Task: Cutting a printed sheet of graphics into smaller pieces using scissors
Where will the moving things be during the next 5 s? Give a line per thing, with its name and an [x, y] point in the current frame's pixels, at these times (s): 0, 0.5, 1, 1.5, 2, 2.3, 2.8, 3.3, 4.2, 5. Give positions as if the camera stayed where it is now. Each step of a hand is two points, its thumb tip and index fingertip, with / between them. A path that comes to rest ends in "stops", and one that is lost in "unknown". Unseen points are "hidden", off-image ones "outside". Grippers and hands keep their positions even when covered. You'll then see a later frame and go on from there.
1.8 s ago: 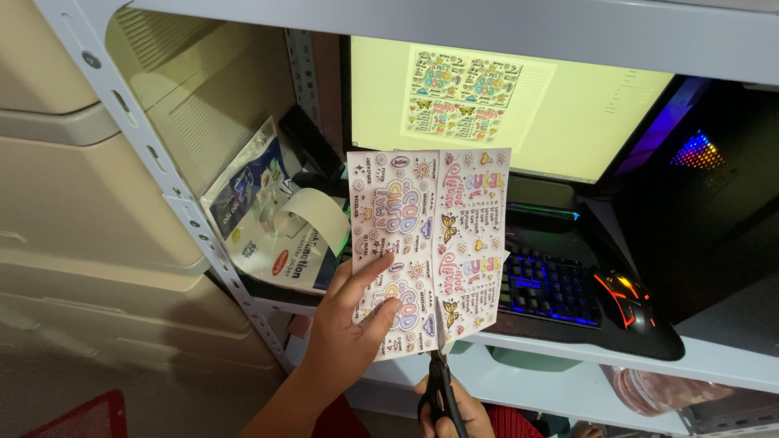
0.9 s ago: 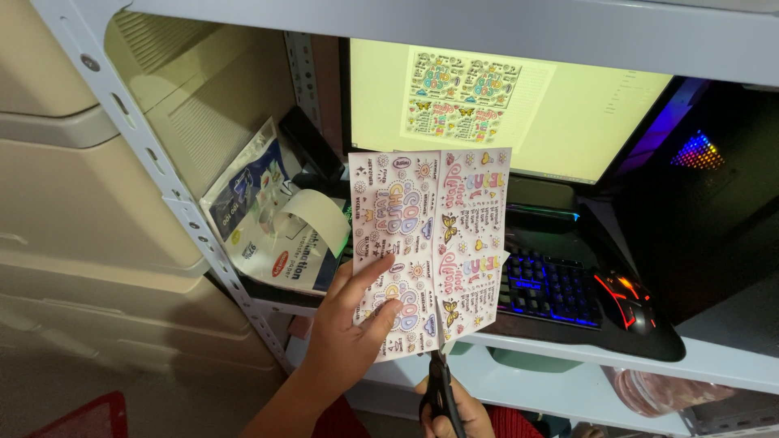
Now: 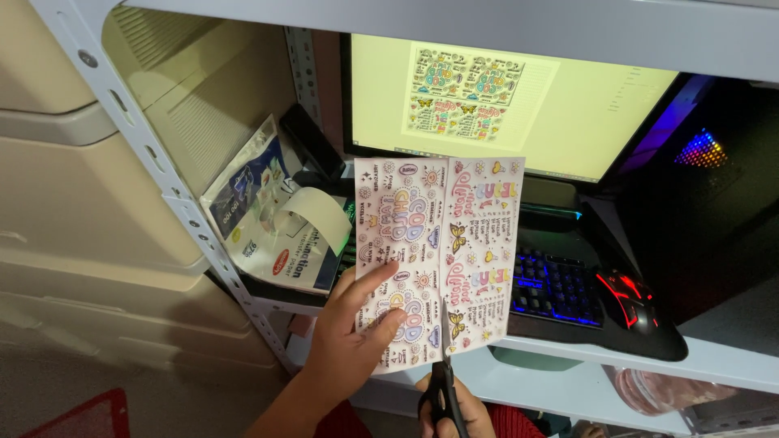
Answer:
printed sheet with pastel bubble lettering: [399, 260] [409, 270] [415, 277] [415, 277] [414, 276] [414, 277] [413, 276] [407, 274] [403, 295] [408, 304]
left hand: [398, 312]/[394, 266] [402, 323]/[404, 278] [404, 327]/[407, 282] [405, 329]/[411, 284] [405, 328]/[409, 282] [405, 325]/[409, 279] [405, 326]/[409, 280] [406, 328]/[405, 279] [405, 325]/[409, 276] [408, 334]/[415, 286]
right hand: [444, 407]/[415, 378] [442, 401]/[415, 379] [442, 395]/[428, 348] [445, 399]/[422, 350] [438, 401]/[420, 357] [438, 403]/[417, 355] [435, 401]/[418, 355] [433, 400]/[421, 354] [421, 401]/[427, 357] [429, 402]/[434, 351]

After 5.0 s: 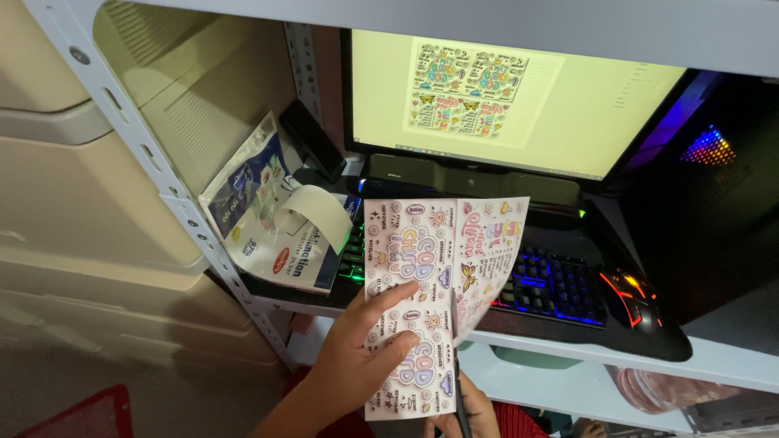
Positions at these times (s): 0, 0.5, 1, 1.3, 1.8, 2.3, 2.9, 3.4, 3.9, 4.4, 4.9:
black-handled scissors: [456, 371] [456, 371] [461, 368] [460, 368] [465, 368] [466, 367] [470, 364] [470, 365] [474, 362] stops
printed sheet with pastel bubble lettering: [410, 304] [408, 305] [415, 316] [415, 316] [420, 325] [421, 327] [428, 332] [427, 335] [431, 340] [437, 345] [437, 345]
left hand: [410, 335]/[417, 286] [411, 337]/[415, 287] [414, 345]/[422, 295] [415, 347]/[421, 295] [418, 356]/[426, 303] [419, 357]/[426, 304] [423, 366]/[431, 313] [421, 371]/[431, 316] [425, 376]/[434, 321] [425, 385]/[440, 329] [425, 385]/[441, 330]
right hand: [431, 403]/[436, 351] [426, 401]/[432, 353] [438, 397]/[439, 350] [436, 391]/[436, 347] [426, 388]/[432, 340] [429, 389]/[434, 341] [433, 387]/[435, 338] [435, 383]/[434, 340] [438, 387]/[438, 341] [444, 377]/[440, 336] [448, 377]/[443, 335]

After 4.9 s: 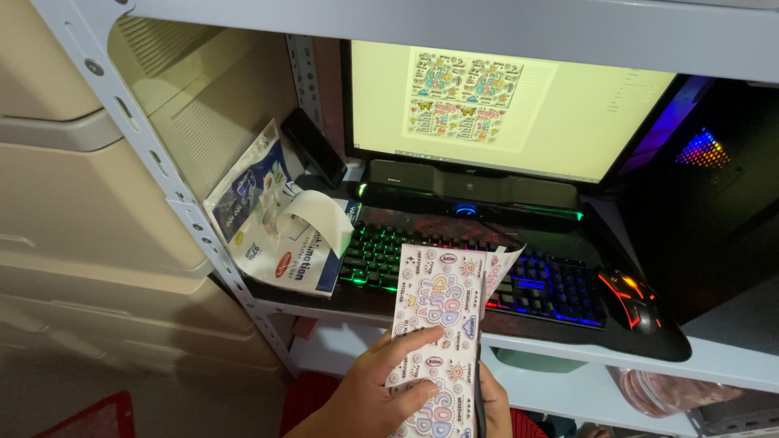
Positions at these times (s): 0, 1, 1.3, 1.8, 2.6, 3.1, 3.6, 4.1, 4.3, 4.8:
black-handled scissors: [478, 360] [485, 356] [484, 356] [462, 377] [463, 373] [462, 372] [461, 371] [462, 372] [460, 370] [478, 363]
printed sheet with pastel bubble lettering: [437, 347] [443, 352] [442, 353] [415, 392] [433, 408] [423, 406] [425, 405] [426, 410] [423, 404] [367, 259]
printed sheet with butterflies and pink lettering: [498, 270] [499, 273] [499, 273] [465, 297] [479, 315] [475, 316] [474, 317] [474, 319] [477, 303] [412, 216]
thin white paper strip: hidden [499, 257] [497, 258] [482, 319] [523, 319] [501, 316] [499, 315] [503, 319] [506, 310] [502, 325]
left hand: [425, 386]/[441, 332] [431, 394]/[444, 340] [430, 395]/[445, 341] [428, 316]/[444, 248] [450, 324]/[482, 301] [445, 328]/[473, 308] [445, 328]/[473, 305] [447, 331]/[473, 309] [438, 318]/[468, 292] [357, 193]/[363, 170]
right hand: [448, 379]/[444, 338] [458, 366]/[448, 326] [455, 369]/[447, 324] [424, 411]/[426, 354] [451, 417]/[438, 362] [440, 428]/[436, 359] [433, 421]/[439, 363] [435, 425]/[437, 364] [430, 417]/[438, 362] [454, 395]/[451, 373]

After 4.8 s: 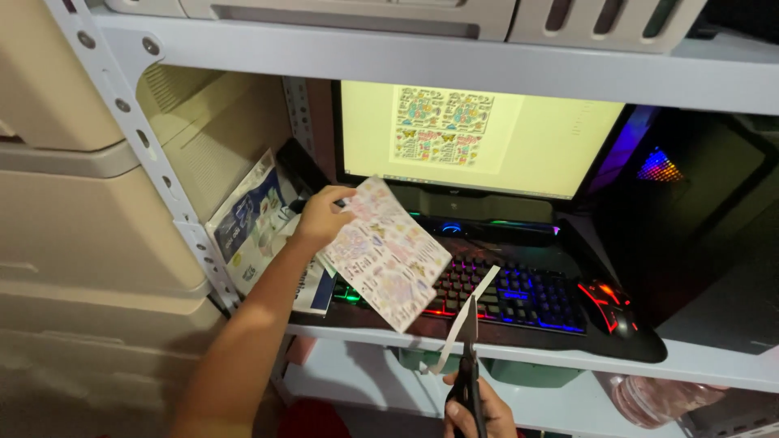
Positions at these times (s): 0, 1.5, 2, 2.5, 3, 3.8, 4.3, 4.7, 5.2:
black-handled scissors: [469, 369] [536, 312] [466, 322] [525, 348] [541, 362] [471, 387] [472, 384] stops
printed sheet with pastel bubble lettering: [363, 270] [343, 249] stops
printed sheet with butterflies and pink lettering: [403, 234] [421, 332] [423, 376] [431, 346] [420, 282] [408, 256] [407, 257] [409, 260] [410, 263]
left hand: [351, 214]/[356, 192] [417, 294]/[405, 238] [443, 350]/[449, 299] [460, 404]/[441, 394] [405, 319]/[361, 273] [404, 318]/[389, 263] [398, 327]/[389, 273] [399, 332]/[394, 282] [400, 334]/[395, 285]
right hand: [448, 399]/[444, 380] [481, 337]/[506, 303] [458, 350]/[463, 312] [488, 364]/[516, 327] [497, 387]/[521, 351] [469, 411]/[442, 382] [470, 412]/[443, 385] [464, 423]/[442, 387] [468, 413]/[439, 385]

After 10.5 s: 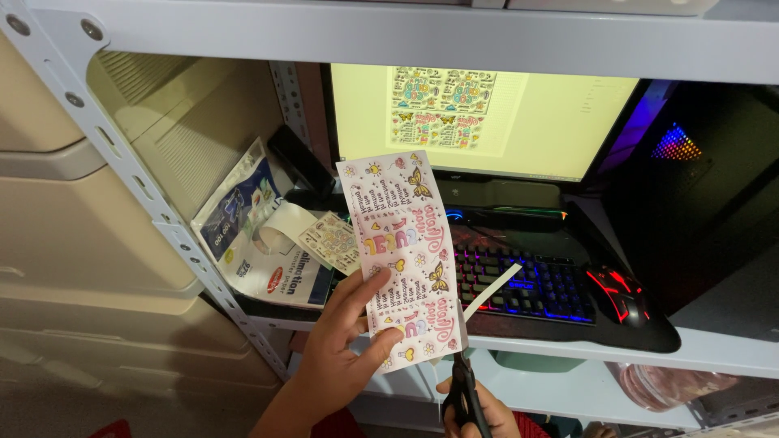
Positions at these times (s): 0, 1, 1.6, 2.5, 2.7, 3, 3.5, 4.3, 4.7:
printed sheet with butterflies and pink lettering: [403, 260] [405, 261] [410, 265] [412, 281] [410, 277] [403, 275] [411, 282] [418, 291] [417, 291]
left hand: [392, 333]/[387, 278] [394, 333]/[387, 277] [397, 338]/[392, 281] [400, 333]/[398, 277] [397, 333]/[396, 281] [396, 328]/[393, 275] [399, 338]/[397, 280] [405, 344]/[406, 291] [406, 343]/[406, 289]
right hand: [465, 415]/[438, 384] [460, 413]/[437, 386] [464, 417]/[439, 383] [460, 417]/[442, 383] [457, 414]/[441, 384] [464, 420]/[439, 385] [459, 417]/[439, 382] [459, 411]/[445, 361] [458, 413]/[442, 363]

